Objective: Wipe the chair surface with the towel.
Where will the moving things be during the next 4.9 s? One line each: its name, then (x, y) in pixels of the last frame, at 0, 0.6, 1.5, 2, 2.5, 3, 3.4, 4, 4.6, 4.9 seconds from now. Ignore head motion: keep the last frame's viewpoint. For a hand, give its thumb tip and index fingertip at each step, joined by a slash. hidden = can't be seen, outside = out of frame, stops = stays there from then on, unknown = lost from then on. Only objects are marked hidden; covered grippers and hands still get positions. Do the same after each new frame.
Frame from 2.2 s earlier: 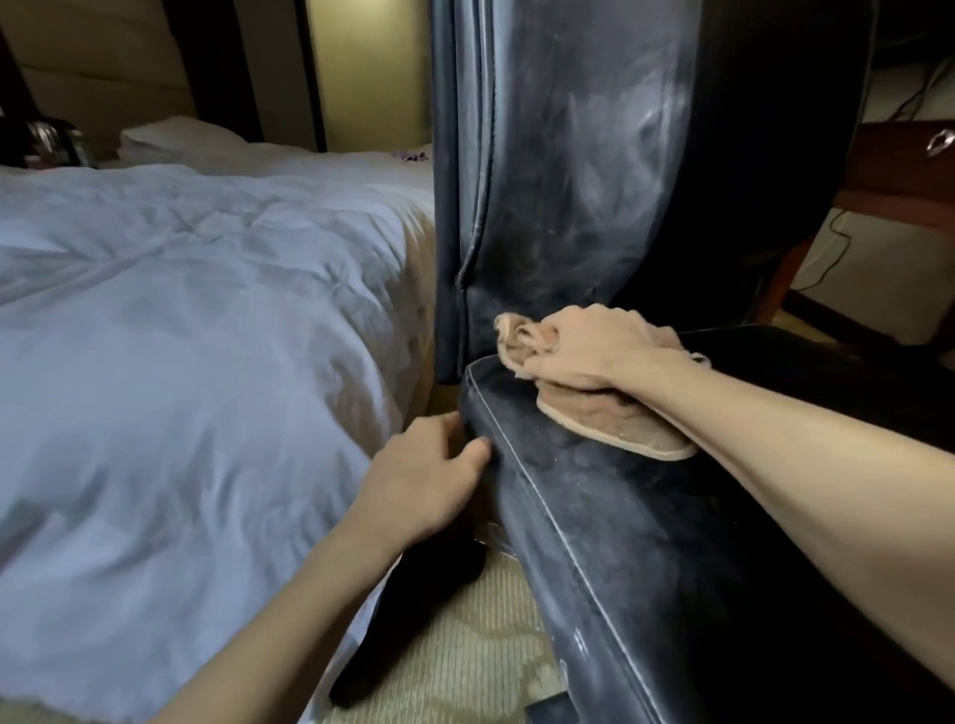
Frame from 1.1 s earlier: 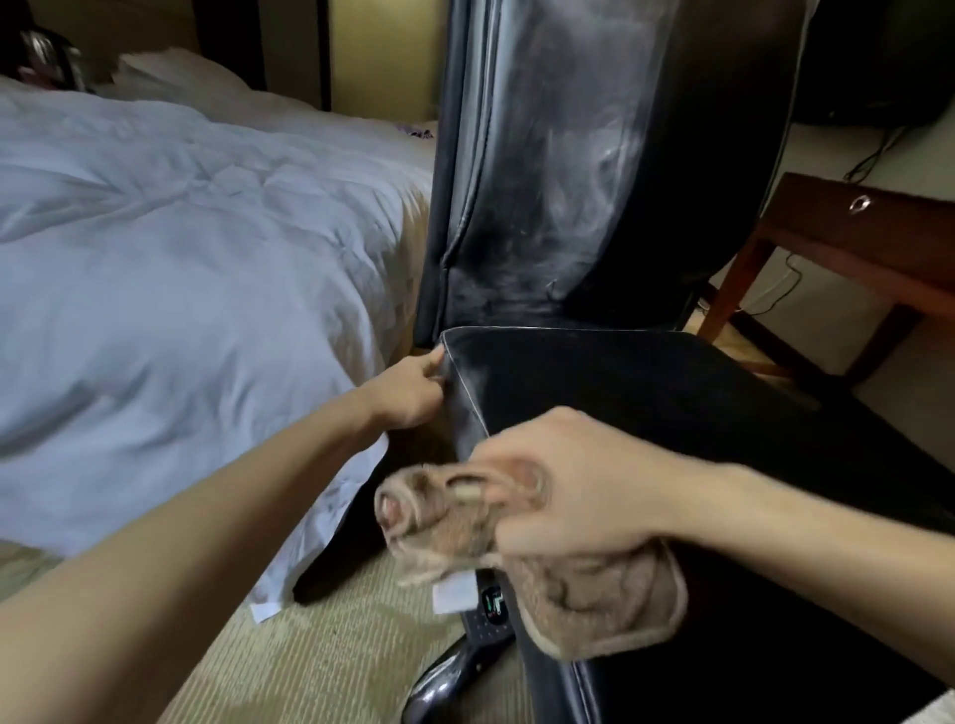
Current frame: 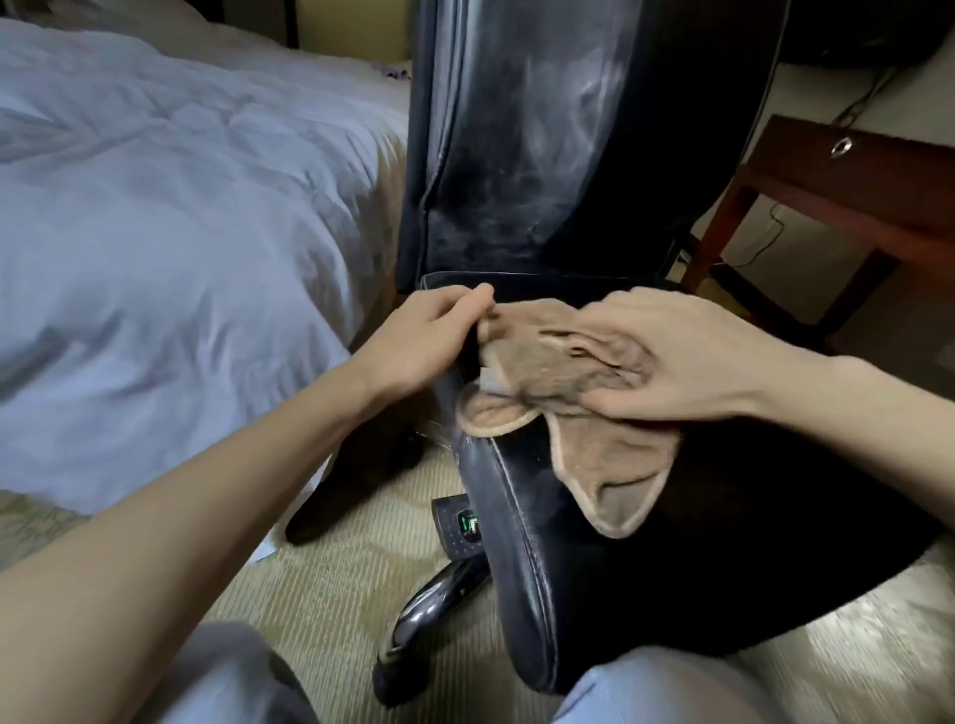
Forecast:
beige towel: (567, 388) (378, 508) (662, 292) (440, 383) (618, 454) (557, 384) (471, 329) (459, 476) (439, 407) (434, 447)
black leather office chair: (567, 261) (573, 255) (588, 247) (587, 249) (595, 260) (609, 254) (549, 200) (502, 276) (514, 257) (503, 278)
left hand: (486, 285)/(497, 320) (461, 249)/(495, 289) (478, 309)/(489, 339) (395, 252)/(455, 318) (496, 305)/(486, 327) (454, 295)/(458, 354) (404, 342)/(420, 368) (362, 300)/(383, 306) (364, 273)/(386, 314) (370, 264)/(388, 318)
right hand: (575, 402)/(560, 339) (399, 530)/(379, 452) (629, 259)/(665, 277) (435, 355)/(455, 352) (607, 521)/(619, 468) (571, 391)/(577, 335) (489, 339)/(461, 267) (463, 464)/(466, 426) (440, 406)/(419, 337) (437, 454)/(443, 411)

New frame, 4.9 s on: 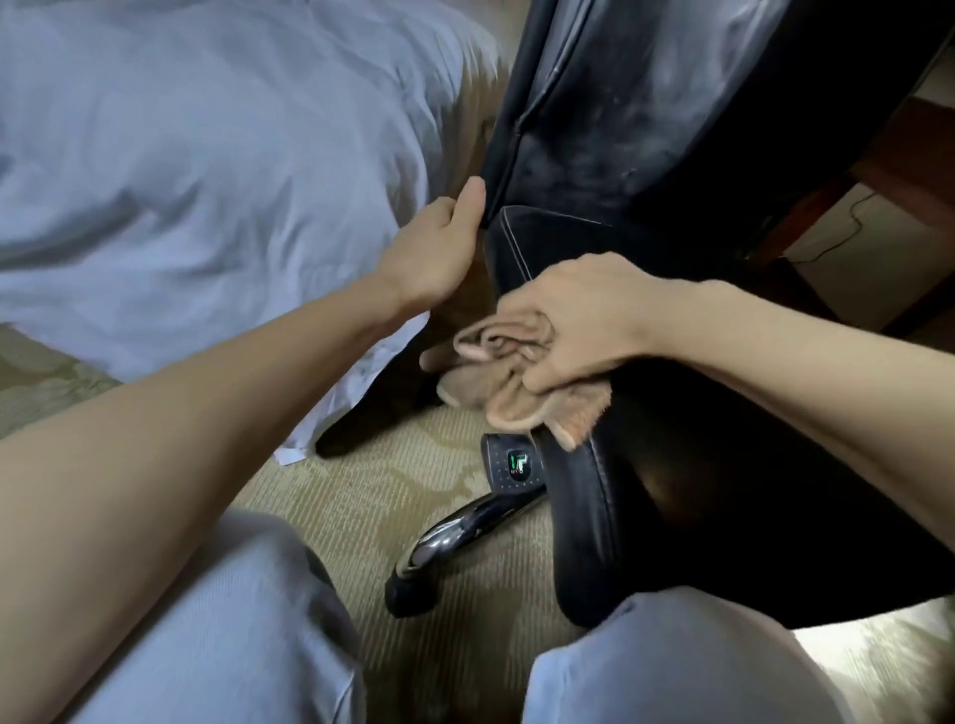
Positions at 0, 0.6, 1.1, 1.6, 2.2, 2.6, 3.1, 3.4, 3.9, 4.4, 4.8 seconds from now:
beige towel: (515, 381) (515, 364) (555, 324) (626, 461) (513, 295) (498, 356) (563, 451) (543, 377) (521, 350) (583, 271) (554, 339)
black leather office chair: (634, 209) (627, 207) (604, 216) (603, 209) (598, 185) (603, 199) (579, 202) (582, 199) (590, 192) (593, 145) (605, 171)
left hand: (476, 173)/(477, 240) (499, 200)/(501, 249) (481, 215)/(478, 242) (506, 245)/(475, 256) (456, 201)/(450, 243) (430, 192)/(444, 228) (388, 163)/(391, 202) (388, 161)/(414, 211) (446, 103)/(445, 150) (475, 101)/(454, 138) (483, 97)/(482, 140)
right hand: (522, 387)/(525, 346) (514, 373)/(506, 322) (509, 436)/(511, 390) (576, 593)/(527, 540) (490, 276)/(493, 245) (514, 373)/(516, 325) (553, 457)/(562, 416) (509, 323)/(520, 305) (500, 367)/(509, 293) (551, 266)/(622, 228) (516, 339)/(565, 314)

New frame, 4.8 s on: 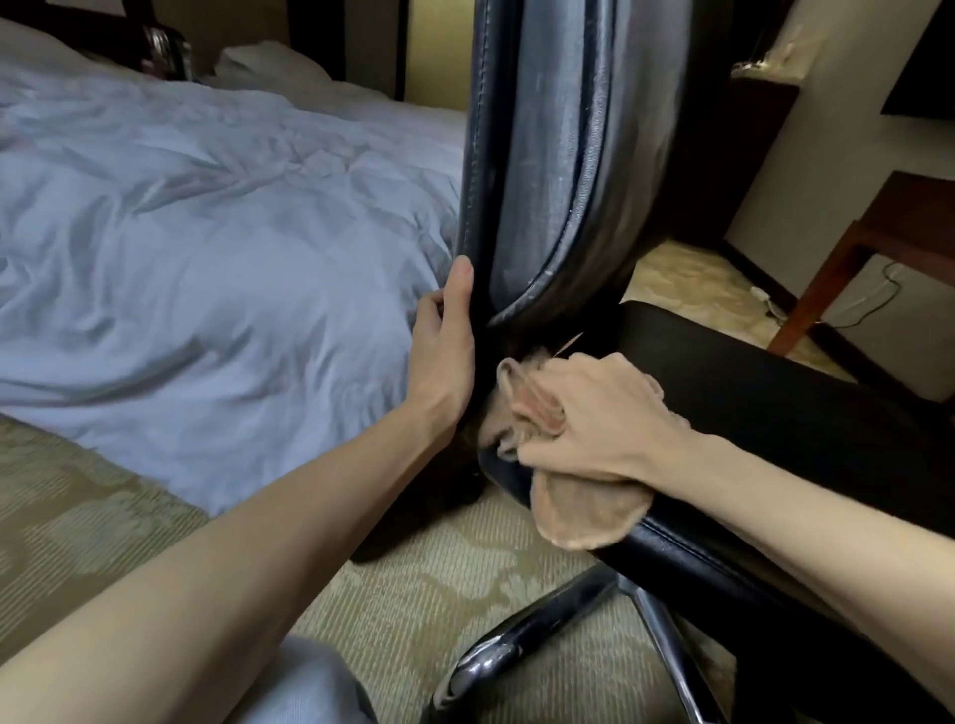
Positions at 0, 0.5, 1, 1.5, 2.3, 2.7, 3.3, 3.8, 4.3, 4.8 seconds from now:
beige towel: (555, 448) (555, 380) (537, 410) (535, 371) (545, 399) outside (543, 101) outside (568, 101) outside
black leather office chair: (575, 306) (571, 300) (562, 315) (572, 296) (577, 283) (583, 266) (554, 321) (579, 227) (538, 332) (589, 259)
left hand: (470, 254)/(478, 276) (459, 253)/(473, 273) (488, 264)/(485, 282) (472, 270)/(483, 292) (432, 242)/(471, 295) (435, 179)/(504, 219) (362, 23)/(501, 62) (330, 29)/(488, 70) outside/(502, 73) outside/(485, 71)
right hand: (519, 449)/(564, 423) (529, 392)/(564, 378) (463, 472)/(459, 450) (462, 431)/(468, 429) (627, 536)/(626, 501) outside (497, 207)/(522, 175) outside (530, 218)/(533, 187) outside

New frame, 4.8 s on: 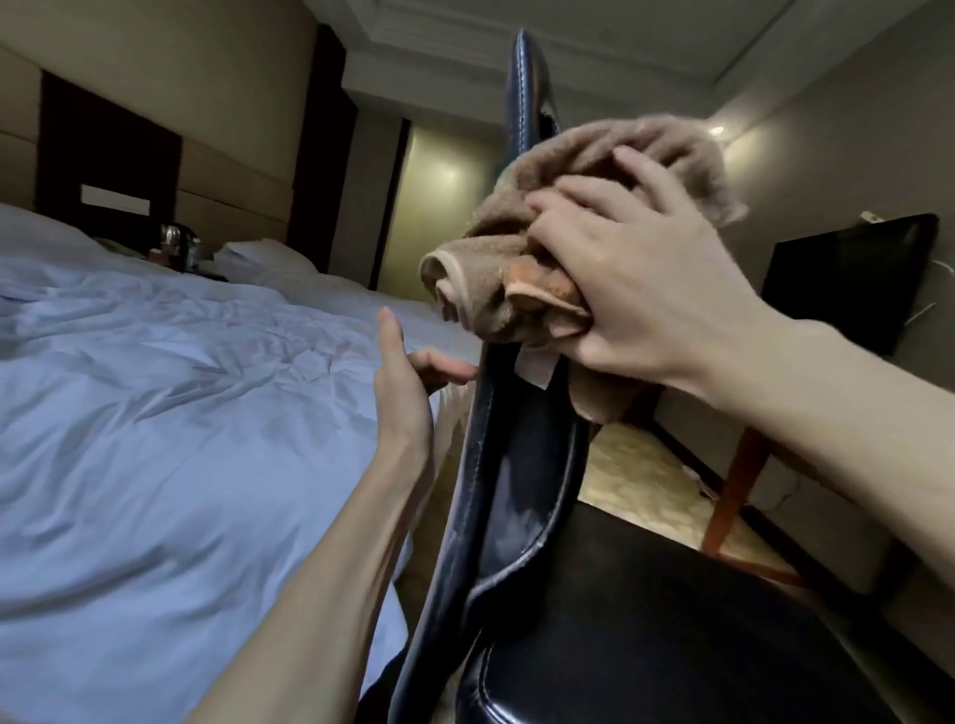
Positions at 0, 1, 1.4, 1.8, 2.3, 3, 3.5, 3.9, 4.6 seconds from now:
beige towel: (545, 254) (528, 461) (518, 434) (504, 543) (492, 553) (576, 457) (641, 309) (549, 330) (625, 247)
black leather office chair: (545, 515) (504, 637) (526, 593) (547, 463) (539, 456) (550, 619) (551, 513) (542, 490) (595, 407)
left hand: (381, 317)/(470, 378) (407, 326)/(456, 381) (413, 349)/(451, 380) (410, 349)/(460, 380) (419, 341)/(457, 382) (476, 278)/(493, 328) (518, 332)/(480, 292) (479, 315)/(488, 301) (492, 311)/(506, 314)
right hand: (561, 319)/(554, 243) (495, 494)/(491, 503) (479, 459)/(489, 441) (477, 596)/(488, 590) (505, 618)/(498, 600) (591, 503)/(579, 460) (647, 330)/(708, 295) (534, 349)/(552, 317) (630, 261)/(639, 219)

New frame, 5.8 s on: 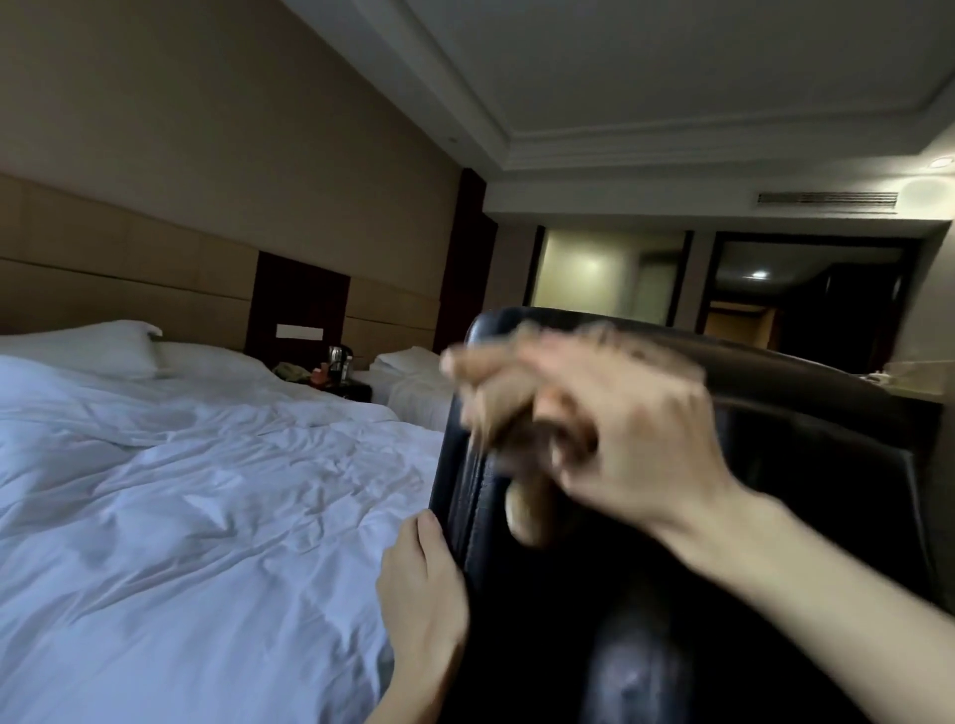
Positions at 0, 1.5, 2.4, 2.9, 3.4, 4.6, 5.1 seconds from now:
beige towel: (530, 411) (574, 345) (704, 365) (589, 347) (639, 554) (662, 394) (588, 721)
black leather office chair: (671, 627) (639, 604) (657, 677) (673, 613) (771, 679) (661, 706) (674, 622)
left hand: (417, 515)/(450, 534) (428, 512)/(414, 521) (446, 508)/(436, 522) (514, 307)/(475, 352) (506, 358)/(468, 395) (494, 361)/(462, 395) (488, 364)/(458, 392)
right hand: (542, 427)/(524, 352) (581, 374)/(571, 332) (692, 353)/(695, 339) (556, 377)/(556, 348) (578, 624)/(580, 588) (630, 471)/(645, 392) outside

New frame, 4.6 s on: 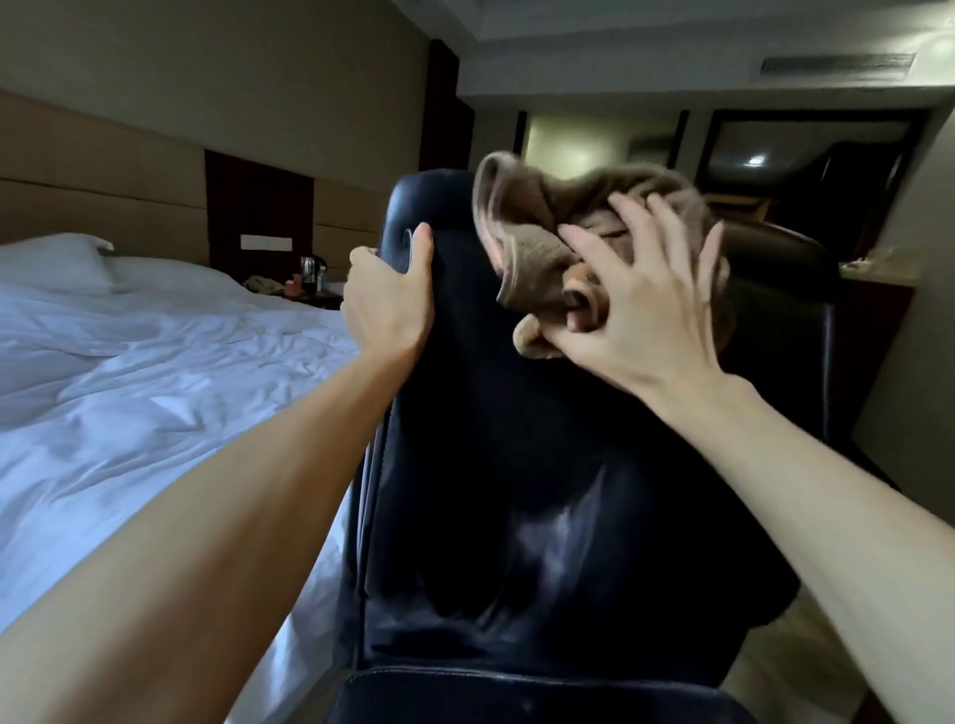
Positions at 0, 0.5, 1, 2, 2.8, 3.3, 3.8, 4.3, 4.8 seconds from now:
beige towel: (582, 246) (513, 547) (634, 263) (667, 292) (523, 617) (514, 524) (496, 664) (433, 557) (414, 654)
black leather office chair: (575, 530) (593, 465) (566, 531) (560, 525) (570, 520) (589, 595) (571, 566) (582, 583) (531, 576)
left hand: (415, 225)/(390, 267) (408, 228)/(386, 265) (403, 228)/(382, 267) (394, 236)/(371, 266) (384, 268)/(363, 297) (390, 333)/(379, 368) (377, 334)/(370, 372) (374, 394)/(356, 412) (370, 392)/(358, 414)
right hand: (548, 327)/(568, 247) (496, 609)/(491, 557) (603, 295)/(629, 234) (626, 336)/(661, 273) (547, 646)/(537, 572) (483, 543)/(491, 505) outside/(473, 671) (429, 601)/(438, 527) (388, 711)/(392, 645)

